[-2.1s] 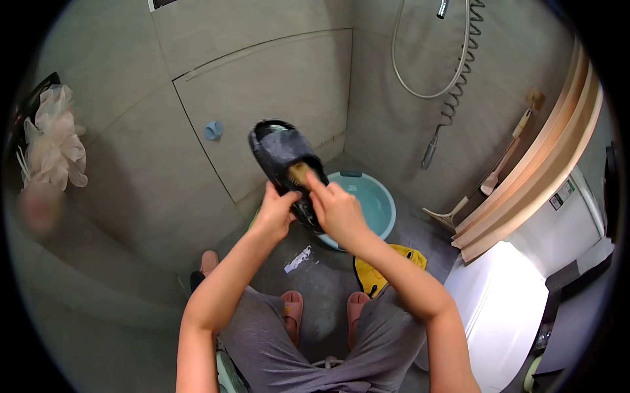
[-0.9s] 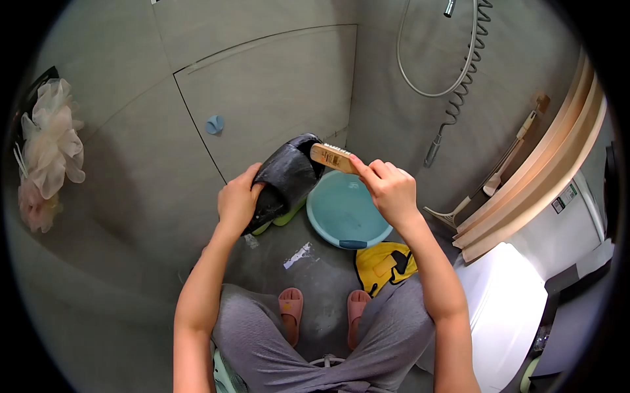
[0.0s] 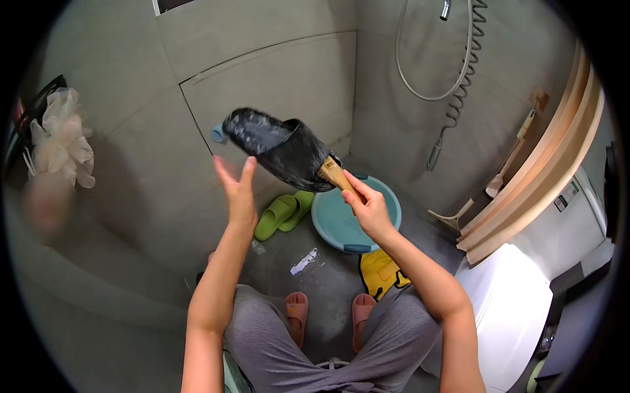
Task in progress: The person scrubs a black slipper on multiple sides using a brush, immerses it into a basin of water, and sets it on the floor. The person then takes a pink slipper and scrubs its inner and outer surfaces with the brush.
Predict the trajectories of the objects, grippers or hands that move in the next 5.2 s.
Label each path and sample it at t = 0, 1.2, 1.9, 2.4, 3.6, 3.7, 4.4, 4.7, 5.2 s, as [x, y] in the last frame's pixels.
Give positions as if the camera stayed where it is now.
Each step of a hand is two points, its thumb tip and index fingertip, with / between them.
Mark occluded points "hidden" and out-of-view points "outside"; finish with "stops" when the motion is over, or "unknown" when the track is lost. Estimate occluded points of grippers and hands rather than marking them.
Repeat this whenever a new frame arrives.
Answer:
black slipper: [282, 150] [272, 146] [269, 150] [276, 148] [273, 153] [272, 152] [280, 152] [267, 148] [274, 150]
wooden scrub brush: [339, 178] [300, 185] [300, 182] [302, 187] [302, 183] [303, 186] [297, 190] [306, 187] [335, 176]
left hand: [246, 158]/[223, 154] [250, 158]/[273, 149] [247, 159]/[268, 148] [253, 159]/[279, 149] [252, 160]/[270, 151] [250, 160]/[269, 151] [247, 162]/[282, 151] [241, 159]/[268, 148] [281, 178]/[276, 156]
right hand: [341, 196]/[342, 175] [319, 206]/[309, 182] [316, 202]/[309, 177] [316, 204]/[309, 179] [316, 204]/[308, 180] [316, 206]/[308, 181] [320, 208]/[307, 188] [329, 207]/[315, 188] [353, 196]/[346, 174]

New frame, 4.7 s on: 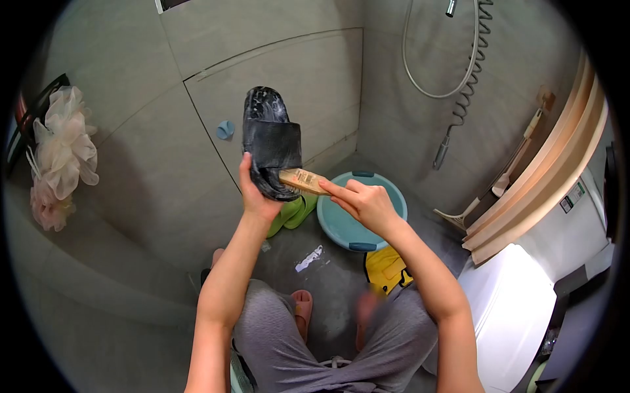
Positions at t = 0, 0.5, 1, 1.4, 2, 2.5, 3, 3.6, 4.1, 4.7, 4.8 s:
black slipper: [272, 143] [279, 145] [319, 168] [311, 167] [307, 165] [309, 162] [305, 151] [301, 164] [315, 157] [333, 174] [327, 180]
wooden scrub brush: [310, 183] [339, 172] [335, 154] [329, 159] [329, 162] [342, 160] [329, 175] [326, 168] [326, 171] [330, 170] [324, 175]
left hand: [245, 154]/[272, 144] [286, 173]/[281, 151] [308, 193]/[303, 162] [303, 183]/[300, 165] [295, 178]/[293, 165] [288, 175]/[290, 161] [282, 173]/[288, 162] [286, 179]/[303, 183] [296, 178]/[305, 177] [314, 183]/[314, 164] [316, 186]/[307, 162]
right hand: [333, 203]/[320, 184] [357, 192]/[350, 170] [350, 188]/[343, 162] [345, 193]/[337, 167] [348, 193]/[341, 166] [355, 192]/[353, 166] [354, 200]/[346, 175] [345, 204]/[338, 179] [344, 207]/[334, 184] [341, 203]/[344, 171] [343, 206]/[341, 176]

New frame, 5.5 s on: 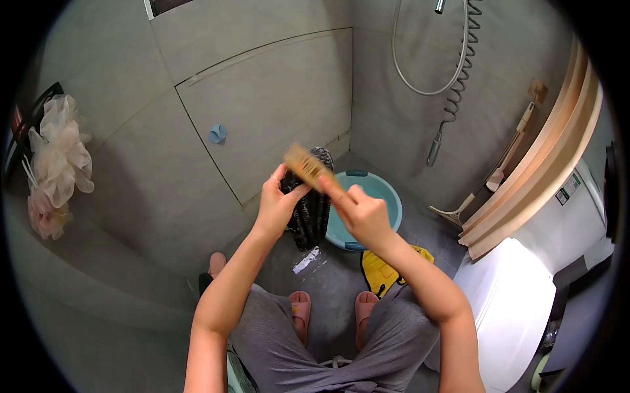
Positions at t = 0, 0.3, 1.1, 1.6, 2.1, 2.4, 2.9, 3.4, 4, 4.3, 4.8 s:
black slipper: [309, 201] [298, 188] [320, 175] [304, 151] [324, 143] [335, 154] [335, 162] [324, 164] [316, 156] stops
wooden scrub brush: [313, 171] [321, 162] [302, 184] [304, 177] [313, 165] [321, 160] [314, 166] [351, 141] [358, 142] [325, 162] [319, 176]
left hand: [310, 184]/[303, 160] [306, 189]/[297, 163] [269, 170]/[269, 175] [279, 177]/[276, 171] [299, 180]/[301, 166] [308, 188]/[311, 175] [299, 184]/[305, 173] [299, 196]/[304, 171] [308, 188]/[308, 177] [305, 193]/[304, 180] [301, 193]/[300, 180]
right hand: [337, 202]/[323, 179] [346, 193]/[333, 170] [326, 217]/[317, 189] [325, 209]/[316, 182] [336, 202]/[323, 177] [342, 194]/[331, 168] [340, 197]/[327, 172] [361, 168]/[359, 143] [361, 166]/[373, 135] [342, 193]/[336, 166] [344, 198]/[329, 179]

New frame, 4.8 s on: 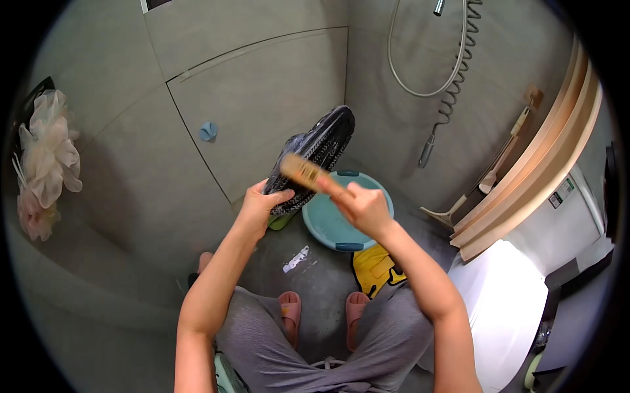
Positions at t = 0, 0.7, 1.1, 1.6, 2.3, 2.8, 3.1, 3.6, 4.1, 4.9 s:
black slipper: [310, 158] [308, 167] [311, 168] [303, 161] [304, 161] [298, 156] [299, 158] [292, 155] [299, 159] [329, 218]
wooden scrub brush: [311, 176] [339, 155] [323, 162] [312, 170] [306, 186] [320, 169] [309, 183] [297, 203] [303, 192] [343, 148]
left hand: [292, 193]/[291, 180] [293, 200]/[294, 185] [291, 194]/[295, 185] [279, 189]/[285, 180] [276, 184]/[283, 177] [272, 178]/[279, 173] [271, 180]/[277, 174] [254, 169]/[264, 170] [255, 171]/[267, 175] [326, 211]/[320, 192]
right hand: [337, 199]/[322, 179] [361, 177]/[357, 153] [342, 186]/[342, 160] [331, 195]/[321, 172] [331, 207]/[316, 188] [342, 194]/[329, 171] [333, 204]/[320, 183] [326, 217]/[311, 199] [332, 213]/[315, 197] [338, 182]/[346, 147]

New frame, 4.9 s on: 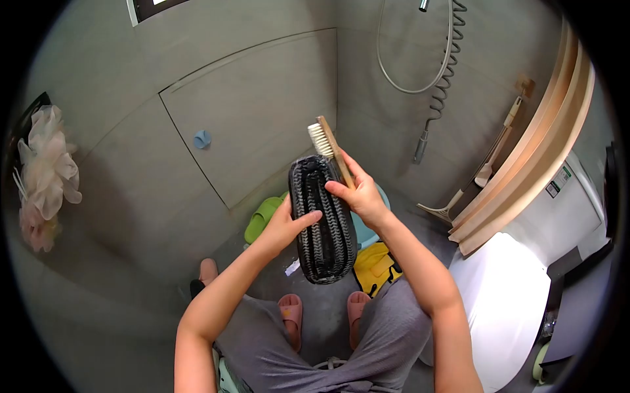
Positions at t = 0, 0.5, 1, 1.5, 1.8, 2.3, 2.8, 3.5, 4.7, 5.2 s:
black slipper: [323, 219] [312, 219] [315, 219] [309, 217] [307, 214] [317, 217] [302, 210] [291, 190] [345, 182] [337, 217]
wooden scrub brush: [333, 149] [284, 181] [308, 164] [298, 180] [301, 181] [314, 162] [316, 164] [319, 165] [400, 158] [403, 161]
left hand: [320, 212]/[313, 194] [307, 203]/[294, 184] [302, 200]/[297, 184] [299, 200]/[294, 189] [295, 196]/[291, 186] [310, 200]/[301, 184] [303, 204]/[295, 187] [295, 198]/[287, 180] [355, 198]/[356, 183] [343, 226]/[348, 226]
right hand: [328, 182]/[337, 148] [309, 210]/[295, 185] [324, 189]/[318, 162] [315, 206]/[307, 179] [314, 208]/[308, 181] [325, 185]/[321, 159] [332, 193]/[324, 167] [333, 198]/[321, 172] [405, 169]/[408, 160] [408, 172]/[410, 165]

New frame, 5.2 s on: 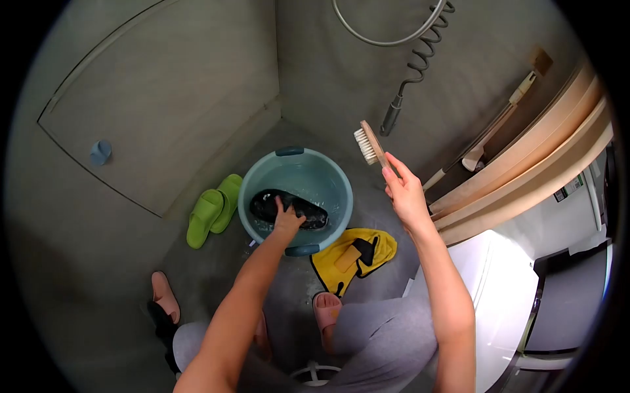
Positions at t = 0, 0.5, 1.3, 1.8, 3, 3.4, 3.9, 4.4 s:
black slipper: [288, 209] [293, 211] [312, 163] [288, 195] [263, 116] [240, 168] [235, 173] [235, 173]
wooden scrub brush: [375, 148] [365, 160] [389, 122] [346, 189] [328, 192] [318, 196] [292, 193] [292, 209]
left hand: [297, 221]/[302, 218] [292, 223]/[299, 220] [307, 178]/[304, 170] [297, 210]/[292, 200] [270, 144]/[263, 139] [242, 174]/[243, 166] [138, 247]/[135, 236] [167, 312]/[153, 293]
right hand: [383, 167]/[385, 153] [370, 180]/[371, 180] [376, 141]/[366, 144] [327, 189]/[323, 190] [318, 196]/[330, 186] [312, 202]/[322, 186] [287, 212]/[289, 212] [283, 226]/[283, 229]

